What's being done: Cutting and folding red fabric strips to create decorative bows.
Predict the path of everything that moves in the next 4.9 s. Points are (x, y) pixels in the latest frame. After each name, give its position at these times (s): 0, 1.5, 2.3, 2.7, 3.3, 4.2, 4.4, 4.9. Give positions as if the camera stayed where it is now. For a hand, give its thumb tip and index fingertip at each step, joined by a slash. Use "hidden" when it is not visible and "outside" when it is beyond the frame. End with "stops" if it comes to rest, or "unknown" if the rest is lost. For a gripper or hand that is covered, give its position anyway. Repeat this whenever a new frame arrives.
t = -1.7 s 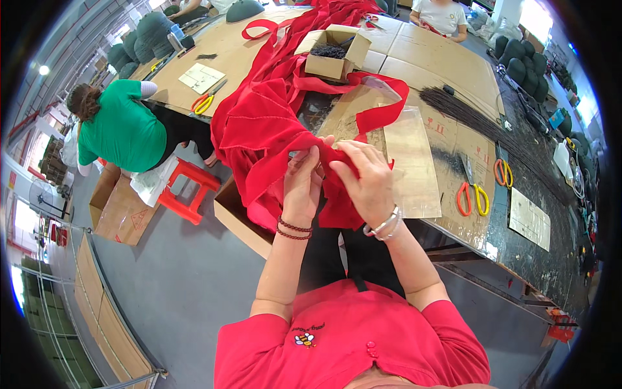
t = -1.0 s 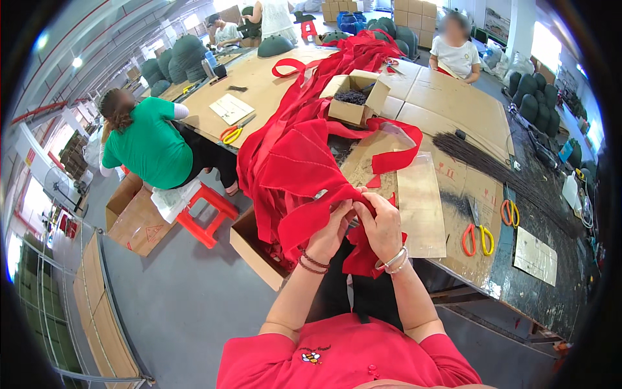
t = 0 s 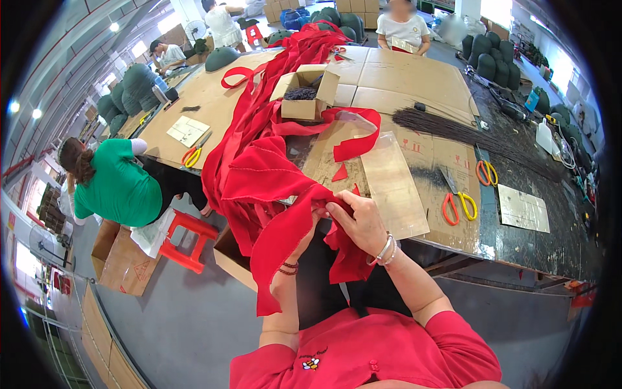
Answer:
red fabric bow: (321, 196) (333, 200) (305, 172) (300, 158) (283, 134) (99, 323) (97, 342) (99, 327)
left hand: (318, 212)/(317, 205) (319, 208)/(326, 209) (301, 186)/(303, 185) (294, 181)/(296, 179) (286, 155)/(292, 156) (112, 332)/(111, 327) (106, 349)/(104, 345) (109, 336)/(109, 335)
right hand: (331, 205)/(334, 201) (341, 197)/(343, 220) (306, 180)/(309, 182) (296, 150)/(300, 145) (288, 123)/(297, 131) (94, 323)/(105, 322) (95, 344)/(103, 341) (96, 332)/(103, 329)

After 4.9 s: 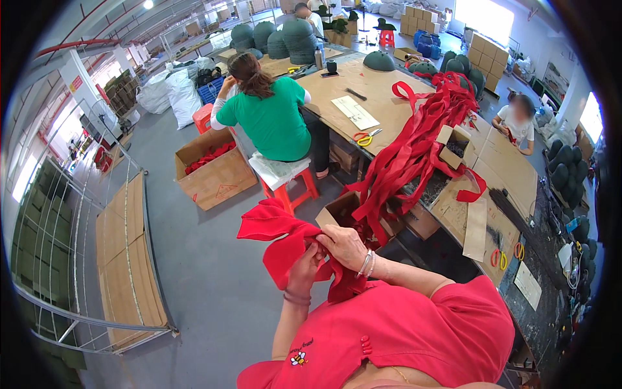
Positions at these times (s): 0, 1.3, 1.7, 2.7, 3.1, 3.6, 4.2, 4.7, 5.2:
red fabric bow: (313, 233) (318, 200) (335, 203) (413, 181) (402, 284) (373, 383) outside hidden hidden
left hand: (314, 243)/(316, 242) (310, 206)/(313, 202) (324, 207)/(327, 200) (402, 185)/(403, 184) (391, 282)/(391, 281) (368, 380)/(368, 380) outside outside unknown
right hand: (319, 237)/(326, 236) (324, 216)/(323, 212) (338, 216)/(344, 208) (414, 185)/(414, 191) (397, 286)/(392, 290) (366, 387)/(356, 386) outside unknown

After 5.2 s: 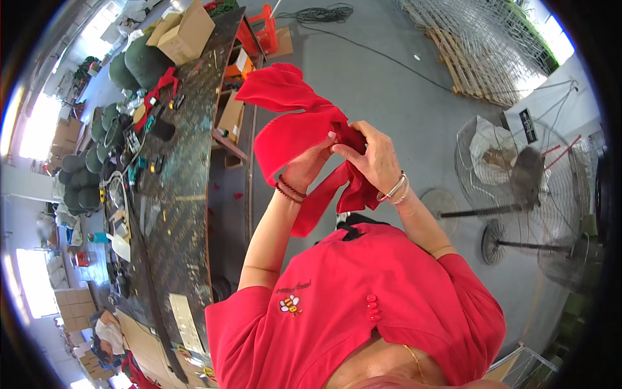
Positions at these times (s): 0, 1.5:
red fabric bow: (339, 126) outside
left hand: (328, 137)/(330, 130) outside
right hand: (336, 146)/(351, 131) outside

